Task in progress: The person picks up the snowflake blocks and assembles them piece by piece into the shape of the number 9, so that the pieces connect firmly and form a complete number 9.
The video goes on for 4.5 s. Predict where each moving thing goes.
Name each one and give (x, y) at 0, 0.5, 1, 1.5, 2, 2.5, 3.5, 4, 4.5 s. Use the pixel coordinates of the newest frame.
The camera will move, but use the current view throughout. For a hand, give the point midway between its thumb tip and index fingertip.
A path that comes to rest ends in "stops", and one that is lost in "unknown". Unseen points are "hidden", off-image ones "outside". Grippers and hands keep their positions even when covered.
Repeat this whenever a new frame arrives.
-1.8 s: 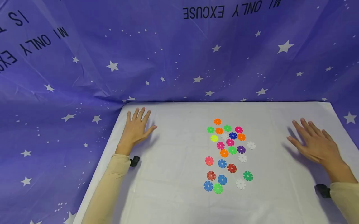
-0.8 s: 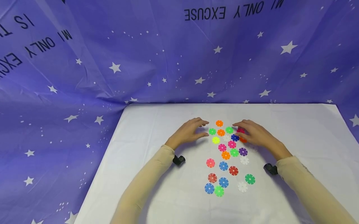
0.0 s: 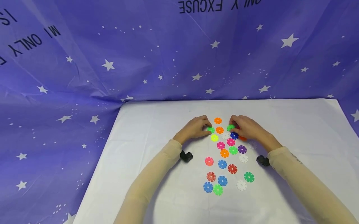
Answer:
green snowflake block: (211, 130) (210, 132) (205, 132) (206, 133) (207, 134) (210, 132) (201, 126) stops
green snowflake block: (231, 128) (227, 129) (213, 133) (213, 134) (213, 133) (215, 132) (208, 126) (208, 128) (208, 129)
left hand: (211, 131) (209, 135) (205, 135) (205, 134) (207, 135) (210, 134) (204, 127) (206, 129) (206, 129)
right hand: (230, 129) (229, 130) (214, 134) (216, 135) (217, 134) (217, 132) (227, 133) (224, 137) (225, 137)

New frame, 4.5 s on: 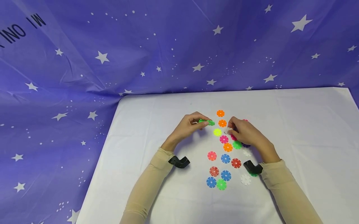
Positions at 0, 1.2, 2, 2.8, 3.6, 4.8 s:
white snowflake block: (227, 131) (219, 123) (219, 123) (219, 122) (217, 124) (213, 123)
right hand: (228, 130) (220, 122) (219, 120) (220, 120) (222, 116) (229, 127)

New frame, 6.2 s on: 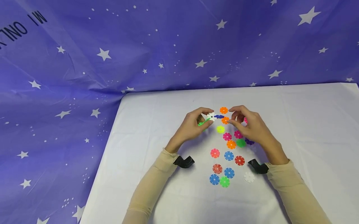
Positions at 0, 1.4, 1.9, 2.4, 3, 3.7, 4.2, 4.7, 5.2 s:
dark blue snowflake block: (219, 116) (213, 116) (216, 118) (218, 121) (217, 119) (218, 118) (216, 118) (213, 118) (212, 119)
pink snowflake block: (246, 120) (248, 120) (229, 119) (227, 119) (226, 118) (226, 118) (224, 118) (222, 118) (220, 120)
left hand: (213, 117) (210, 117) (214, 123) (216, 125) (215, 123) (216, 123) (214, 122) (214, 120) (214, 119)
right hand: (231, 118) (247, 120) (230, 119) (228, 120) (226, 119) (225, 119) (224, 118) (240, 118) (249, 131)

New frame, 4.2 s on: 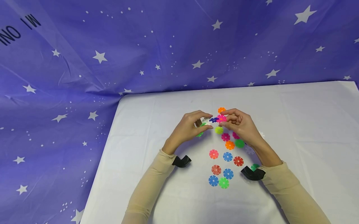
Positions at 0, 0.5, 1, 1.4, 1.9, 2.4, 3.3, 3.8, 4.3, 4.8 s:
green snowflake block: (200, 134) hidden hidden hidden hidden (195, 139) (198, 142) (198, 144) (196, 144) (196, 146)
green snowflake block: (203, 125) (200, 125) (198, 124) (198, 125) (197, 125) (196, 134) (199, 137) (199, 138) (199, 138) (200, 135)
white snowflake block: (206, 121) (205, 121) (203, 121) (200, 123) (198, 122) (198, 124) (200, 126) (201, 125) stops
dark blue snowflake block: (214, 119) (211, 119) (210, 120) (207, 124) (205, 123) (205, 122) (206, 124) (207, 125) (207, 125) (207, 128)
pink snowflake block: (222, 119) (220, 119) (217, 121) (214, 125) (212, 123) (211, 119) (213, 121) (213, 122) (214, 123) (214, 128)
orange snowflake block: (246, 132) (246, 132) (246, 132) (246, 131) (247, 129) (248, 126) (226, 122) (222, 123) (222, 124) (221, 130)
right hand: (221, 119) (238, 119) (247, 131) (246, 133) (247, 131) (248, 126) (225, 124) (221, 125) (219, 128) (220, 133)

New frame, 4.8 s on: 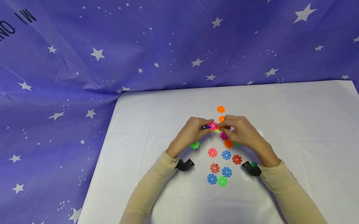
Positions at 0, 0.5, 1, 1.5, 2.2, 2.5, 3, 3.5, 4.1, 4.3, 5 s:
green snowflake block: (195, 145) (195, 143) (198, 139) (202, 135) (197, 133) (196, 133) (193, 132) (195, 135) (196, 136) stops
green snowflake block: (199, 133) (200, 129) (201, 126) (201, 125) (202, 124) (202, 124) hidden hidden hidden hidden hidden
white snowflake block: (202, 124) (203, 124) (205, 120) (205, 119) (206, 119) (204, 118) (196, 117) (196, 119) (197, 120) stops
dark blue snowflake block: (206, 126) (208, 124) (212, 118) (212, 117) (214, 117) (211, 117) (203, 117) stops
pink snowflake block: (213, 126) (214, 122) (219, 117) (219, 116) (221, 115) (217, 117) (210, 115) (209, 114) (209, 115) (210, 117) (212, 119)
orange snowflake block: (220, 129) (222, 123) (227, 118) (226, 118) (228, 118) (224, 118) (216, 119) (216, 117) (216, 115) (216, 117) (219, 117)
white snowflake block: (261, 133) (261, 133) (261, 133) (261, 133) (261, 133) (261, 133) (261, 133) (259, 132) (240, 119) (232, 119) (229, 116)
left hand: (213, 127) (214, 124) (212, 120) (211, 119) (213, 118) (211, 116) (206, 114) (206, 114) (209, 114) (209, 116) (210, 117)
right hand: (219, 131) (218, 124) (221, 119) (220, 118) (221, 117) (224, 115) (255, 130) (257, 133) (239, 119) (231, 118) (227, 117)

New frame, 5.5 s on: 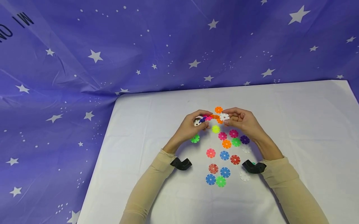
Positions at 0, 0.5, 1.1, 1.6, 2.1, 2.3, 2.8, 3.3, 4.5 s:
dark blue snowflake block: (203, 120) (203, 120) (203, 120) (202, 120) (202, 121) (201, 119) (202, 120) (201, 122) (189, 120)
pink snowflake block: (208, 118) (209, 117) (209, 117) (209, 117) (209, 117) (208, 117) (207, 116) (206, 118) (192, 117)
orange snowflake block: (215, 116) (216, 117) (216, 117) (215, 118) (215, 119) (214, 118) (214, 118) (213, 118) (197, 114)
white snowflake block: (224, 116) (225, 115) (224, 116) (222, 118) (222, 119) (221, 118) (222, 117) (220, 117) (203, 111)
left hand: (210, 119) (210, 119) (210, 119) (211, 119) (211, 120) (210, 119) (210, 116) (209, 119) (200, 113)

